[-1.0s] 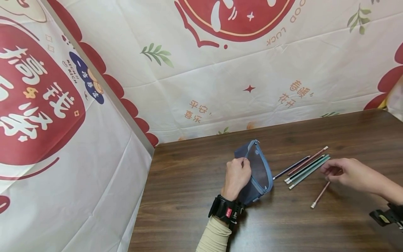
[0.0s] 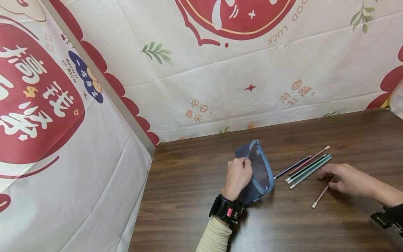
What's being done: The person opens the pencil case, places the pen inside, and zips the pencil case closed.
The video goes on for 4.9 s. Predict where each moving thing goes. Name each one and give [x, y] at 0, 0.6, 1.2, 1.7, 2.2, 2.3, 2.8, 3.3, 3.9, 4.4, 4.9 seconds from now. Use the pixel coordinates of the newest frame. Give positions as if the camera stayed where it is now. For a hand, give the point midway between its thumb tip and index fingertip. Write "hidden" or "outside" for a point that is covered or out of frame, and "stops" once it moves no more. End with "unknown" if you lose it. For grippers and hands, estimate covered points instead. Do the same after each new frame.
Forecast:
red pencil: [331, 182] [330, 184] [330, 187] [331, 187] [331, 187] [331, 187] [332, 190] [332, 189] [329, 189] [317, 184] [309, 181]
right hand: [329, 181] [328, 184] [329, 188] [331, 188] [332, 189] [332, 190] [335, 191] [336, 191] [328, 187] [319, 180] [311, 176]

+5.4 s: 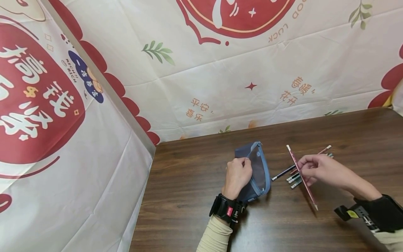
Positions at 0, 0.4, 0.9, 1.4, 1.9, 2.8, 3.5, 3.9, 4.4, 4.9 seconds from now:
red pencil: [302, 177] [297, 174] [287, 168] [278, 164] [275, 161] [272, 154] [265, 159] [261, 162] [258, 162] [257, 162]
right hand: [306, 171] [301, 166] [292, 161] [283, 157] [281, 154] [279, 150] [272, 155] [268, 159] [266, 162] [265, 161]

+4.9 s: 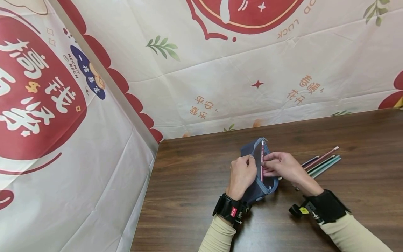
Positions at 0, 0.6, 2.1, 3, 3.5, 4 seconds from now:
right hand: [270, 161] [271, 161] [291, 164] [312, 169] [321, 170] [322, 172]

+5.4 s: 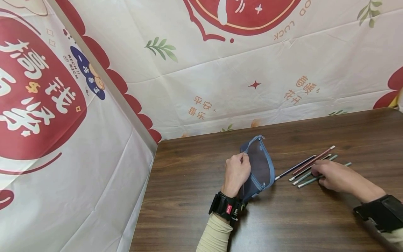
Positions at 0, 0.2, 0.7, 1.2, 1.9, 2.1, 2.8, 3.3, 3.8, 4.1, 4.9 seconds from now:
teal pencil: [324, 175] [326, 176] [326, 176] [328, 177] [321, 168] [316, 163] [306, 153] [304, 149] [302, 146] [300, 146] [296, 144]
right hand: [326, 179] [326, 179] [325, 179] [327, 179] [320, 168] [317, 163] [310, 153] [310, 145] [307, 142] [305, 142] [302, 140]

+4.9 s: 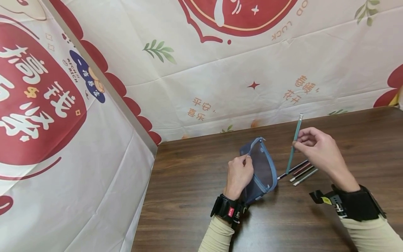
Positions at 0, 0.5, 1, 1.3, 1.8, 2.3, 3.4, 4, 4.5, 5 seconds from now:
teal pencil: [294, 144] [292, 145] [289, 146] [287, 145] [281, 148] [280, 150] [273, 156] [271, 157] [269, 159] [267, 160]
right hand: [301, 140] [300, 140] [297, 140] [295, 141] [289, 142] [287, 144] [281, 151] [279, 152] [278, 154] [275, 157]

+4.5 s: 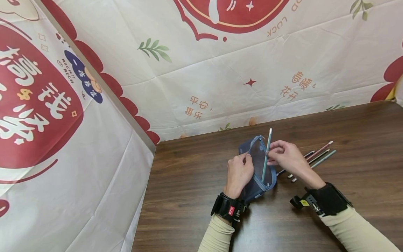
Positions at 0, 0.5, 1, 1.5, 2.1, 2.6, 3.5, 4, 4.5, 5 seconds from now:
right hand: [275, 150] [273, 153] [271, 155] [269, 157] [269, 157] [268, 158] [268, 158] [268, 158] [273, 156] [284, 153]

